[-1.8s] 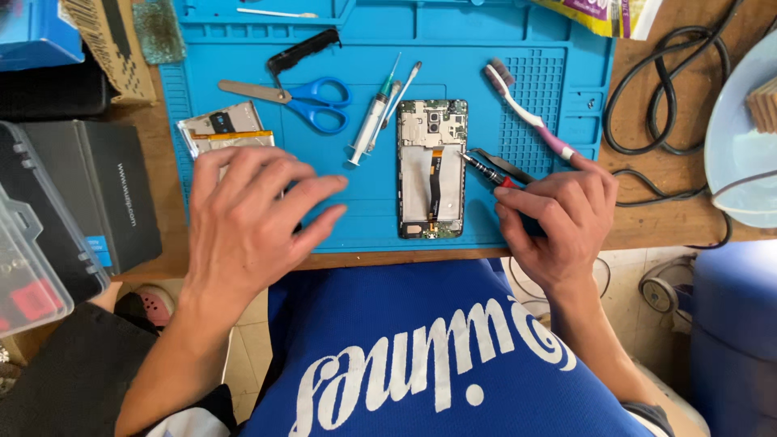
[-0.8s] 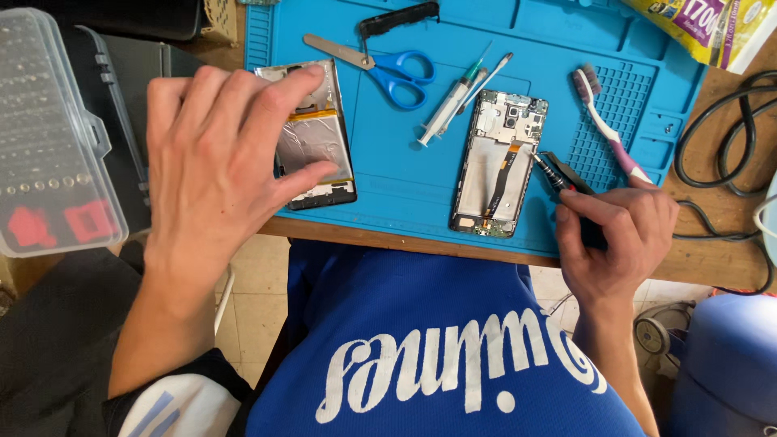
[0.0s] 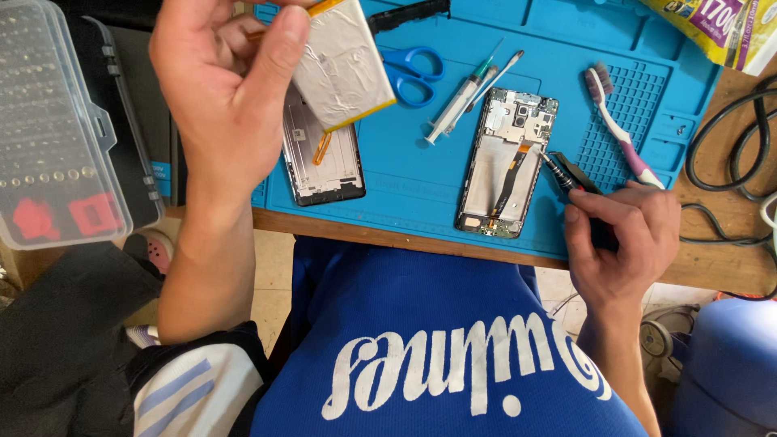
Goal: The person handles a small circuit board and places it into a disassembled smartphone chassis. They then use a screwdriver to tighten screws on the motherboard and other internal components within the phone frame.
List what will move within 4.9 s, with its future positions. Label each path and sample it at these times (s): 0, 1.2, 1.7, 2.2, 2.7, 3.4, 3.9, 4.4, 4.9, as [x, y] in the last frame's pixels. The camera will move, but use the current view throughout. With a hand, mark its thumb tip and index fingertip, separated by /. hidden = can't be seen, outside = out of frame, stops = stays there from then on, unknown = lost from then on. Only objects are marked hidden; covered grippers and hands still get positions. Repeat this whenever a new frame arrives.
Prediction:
silver phone battery with yellow tape: [339, 63] [396, 134] stops
small circuit board: hidden hidden hidden hidden hidden [552, 211] [563, 231] [546, 223] [551, 223]
red and black screwdriver: [580, 194] [598, 198] [608, 193] [613, 191] [616, 184] stops
left hand: [296, 14]/outside outside unknown
right hand: [577, 198]/[578, 196] [581, 208]/[582, 203] [591, 205]/[590, 200] [593, 201]/[590, 197] [586, 215]/[595, 200] [534, 226]/[570, 206] [569, 246]/[575, 214] [559, 236]/[559, 209] [572, 238]/[577, 230]

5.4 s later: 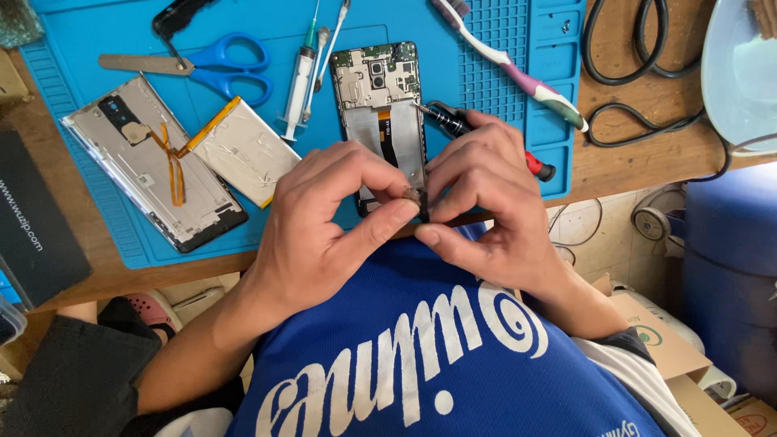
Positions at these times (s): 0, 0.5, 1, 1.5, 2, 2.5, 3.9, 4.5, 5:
small circuit board: [416, 200] [428, 204] [420, 199] [405, 199] [408, 197] [407, 196] [408, 197] [439, 209] [466, 166]
left hand: [414, 206]/[401, 204] [426, 197]/[405, 202] [382, 201]/[365, 196] [381, 201]/[361, 201] [391, 204]/[392, 206] [388, 205]/[394, 204] [383, 201]/[384, 212] [378, 201]/[393, 205] [379, 198]/[401, 199]
right hand: [423, 229]/[442, 219] [435, 217]/[437, 185] [433, 212]/[446, 186] [413, 212]/[424, 188] [413, 209]/[427, 187] [419, 207]/[419, 186] [416, 206]/[436, 191] [447, 215]/[461, 213] [478, 181]/[484, 184]

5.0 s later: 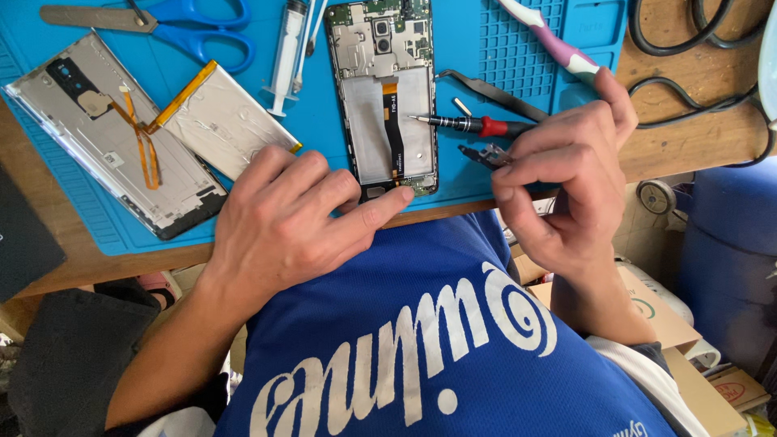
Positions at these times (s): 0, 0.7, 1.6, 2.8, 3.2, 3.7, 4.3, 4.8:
small circuit board: [486, 155] [492, 159] [419, 201] [423, 187] [423, 187] [412, 187] [409, 189] [415, 188]
left hand: [383, 189]/[408, 191] [378, 189]/[403, 191] [403, 209]/[393, 196] [401, 187]/[386, 190] [402, 183]/[392, 192] [400, 193]/[385, 181] [376, 192]/[369, 201] [389, 195]/[393, 195]
right hand: [500, 174]/[506, 178] [497, 173]/[518, 175] [425, 215]/[442, 199] [468, 183]/[481, 160] [449, 195]/[463, 163] [418, 199]/[425, 181] [411, 202]/[407, 179] [429, 206]/[416, 188]

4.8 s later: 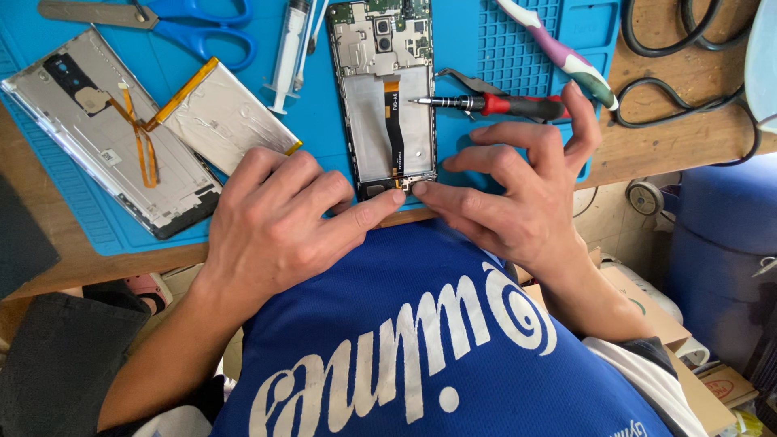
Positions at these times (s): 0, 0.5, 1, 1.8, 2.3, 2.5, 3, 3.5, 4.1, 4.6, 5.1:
red and black screwdriver: [510, 106] [510, 106] [510, 106] [510, 106] [510, 106] [510, 106] [590, 76] [506, 20] [496, 27] [489, 33] [464, 42]
black flex cable with orange connector: [395, 129] [395, 129] [395, 129] [395, 129] [427, 164] [417, 223] [389, 107] [390, 108] [395, 175] [401, 178] [397, 171]
left hand: [392, 191]/[395, 191] [378, 191]/[400, 194] [372, 191]/[413, 186] [386, 194]/[413, 182] [413, 205]/[421, 193] [422, 232]/[415, 234] [386, 166]/[391, 122] [404, 170]/[402, 126] [403, 178]/[408, 176] stops
right hand: [431, 201]/[418, 185] [424, 192]/[421, 183] [435, 219]/[418, 187] [442, 220]/[429, 182] [456, 186]/[451, 168] [501, 133]/[524, 95] [584, 103]/[623, 60] outside outside [450, 8]/[510, 2] [438, 22]/[485, 32]

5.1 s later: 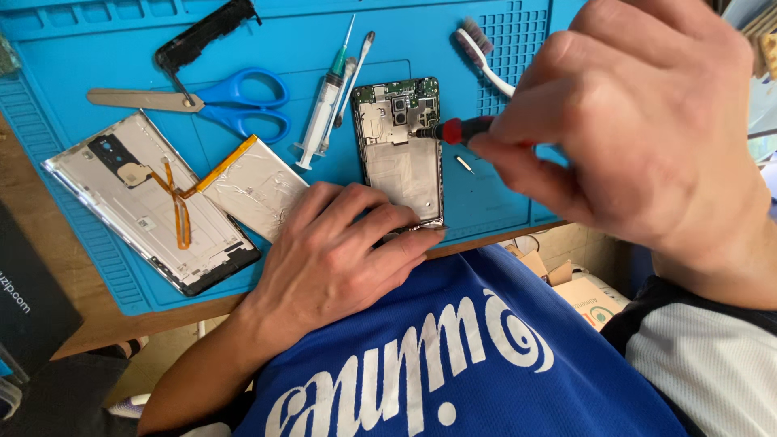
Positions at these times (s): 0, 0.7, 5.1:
red and black screwdriver: [478, 127] hidden [544, 165]
black flex cable with orange connector: [419, 227] [413, 229] [406, 200]
left hand: [424, 237]/[434, 235] [420, 241]/[431, 236] [401, 201]/[375, 190]
right hand: [471, 129]/[503, 130] [437, 161]/[429, 134] [575, 180]/[581, 137]

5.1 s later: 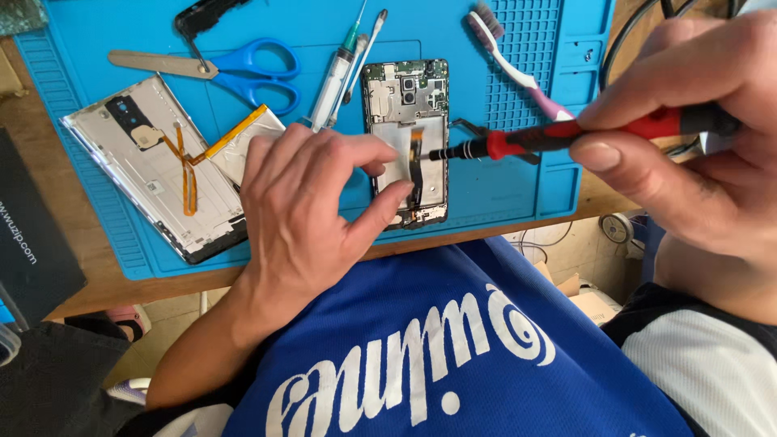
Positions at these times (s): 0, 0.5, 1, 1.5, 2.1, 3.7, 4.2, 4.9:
red and black screwdriver: [552, 136] [557, 159] [582, 134] [573, 95] [538, 92] hidden hidden [561, 133]
black flex cable with orange connector: [415, 170] [419, 193] [416, 166] [431, 232] [421, 250] [423, 244] [428, 236] [411, 185]
left hand: [410, 172]/[385, 158] [422, 171]/[405, 177] [391, 150]/[382, 162] [412, 198]/[438, 207] [419, 198]/[431, 210] [412, 192]/[433, 200] [402, 195]/[434, 198] [413, 162]/[387, 142]
right hand: [583, 150]/[590, 110] [585, 173]/[585, 151] [627, 143]/[640, 116] [580, 103]/[615, 74] [521, 87]/[552, 81] unknown

